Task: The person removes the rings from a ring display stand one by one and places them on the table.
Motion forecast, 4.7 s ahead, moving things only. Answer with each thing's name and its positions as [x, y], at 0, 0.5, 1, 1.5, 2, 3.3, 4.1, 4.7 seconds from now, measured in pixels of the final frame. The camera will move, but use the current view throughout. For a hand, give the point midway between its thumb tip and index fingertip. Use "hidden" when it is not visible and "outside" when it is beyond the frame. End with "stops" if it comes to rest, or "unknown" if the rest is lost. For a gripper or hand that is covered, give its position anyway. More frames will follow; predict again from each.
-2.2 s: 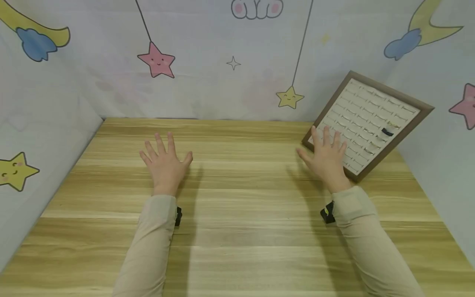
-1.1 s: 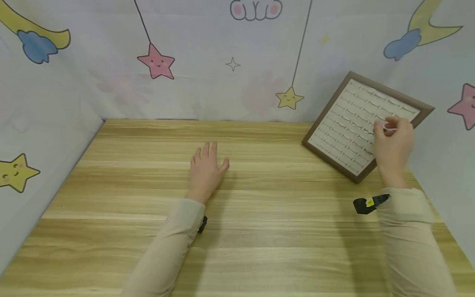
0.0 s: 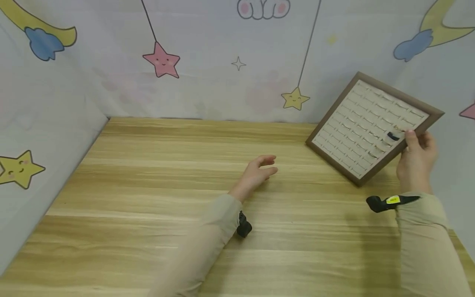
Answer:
wood-framed ring display stand: [371, 129] [367, 129] [343, 130] [312, 132] [293, 135] [280, 140] stops
thin silver ring: hidden hidden hidden hidden hidden [289, 148] [231, 128] [193, 149]
left hand: [271, 162] [289, 157] [294, 151] [292, 148] [290, 147] [284, 149] [229, 129] [190, 149]
right hand: [405, 127] [397, 129] [370, 124] [340, 124] [322, 126] [310, 130] stops

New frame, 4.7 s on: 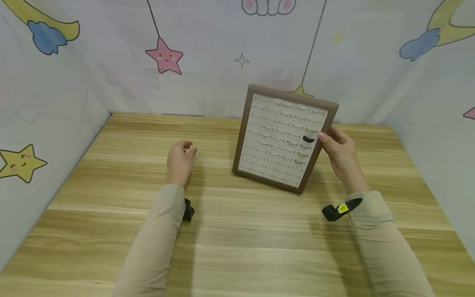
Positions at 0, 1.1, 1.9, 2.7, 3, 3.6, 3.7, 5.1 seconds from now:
thin silver ring: [195, 146] [185, 157] hidden [184, 159] stops
gold ring: [311, 131] [311, 131] [311, 131] [311, 131] [311, 131] [312, 131] [312, 131] [291, 121]
left hand: [192, 146] [182, 155] [202, 120] [284, 130] [296, 134] [306, 134] [305, 134] [286, 121]

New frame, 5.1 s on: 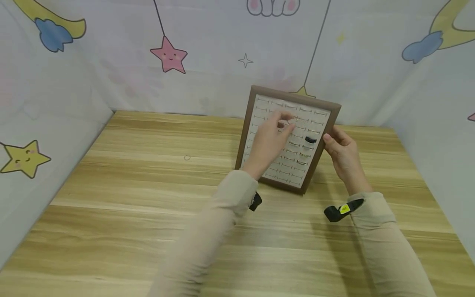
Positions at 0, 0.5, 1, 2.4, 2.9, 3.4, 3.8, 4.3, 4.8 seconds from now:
gold ring: [294, 121] [226, 115] [187, 138] [175, 161] stops
left hand: [289, 122] [223, 115] [187, 138] [172, 158] [188, 135] [246, 118] [286, 136] [303, 141] [306, 144]

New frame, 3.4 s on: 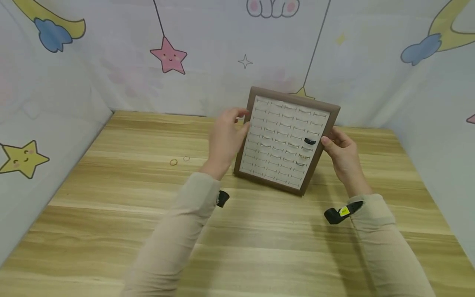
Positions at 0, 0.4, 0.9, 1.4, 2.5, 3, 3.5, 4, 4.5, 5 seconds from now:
black ring: [310, 141] [310, 141] [310, 141] [311, 142] [295, 134] [230, 125] [181, 143] [165, 160] [163, 165] [164, 165]
left hand: [245, 119] [286, 137] [303, 142] [305, 145] [292, 135] [228, 126] [181, 143] [164, 159] stops

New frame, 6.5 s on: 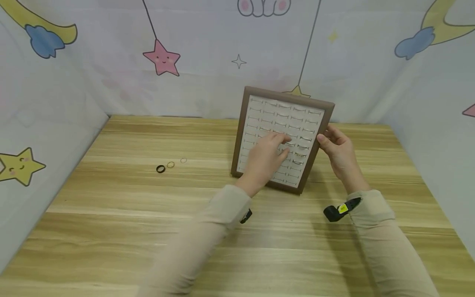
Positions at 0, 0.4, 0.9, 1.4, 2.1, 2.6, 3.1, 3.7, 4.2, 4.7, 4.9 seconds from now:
silver ring: [303, 148] [303, 148] [303, 148] [304, 149] [299, 152] [261, 149] [208, 151] [168, 162] [154, 172] stops
left hand: [285, 145] [295, 149] [299, 150] [298, 151] [292, 156] [258, 150] [205, 151] [167, 162] [153, 170] stops

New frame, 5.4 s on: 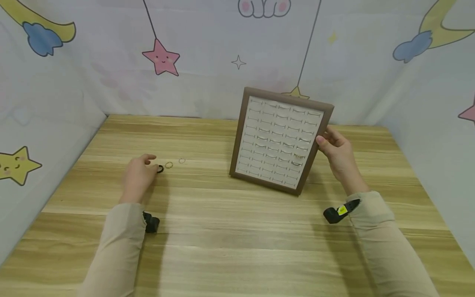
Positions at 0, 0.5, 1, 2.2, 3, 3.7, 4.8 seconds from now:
thin gold ring: [299, 157] [299, 157] [299, 157] [299, 157] [299, 159] [297, 160] [177, 148]
left hand: [154, 160] [201, 134] [264, 144] [295, 159] [292, 163] [291, 163] [176, 150]

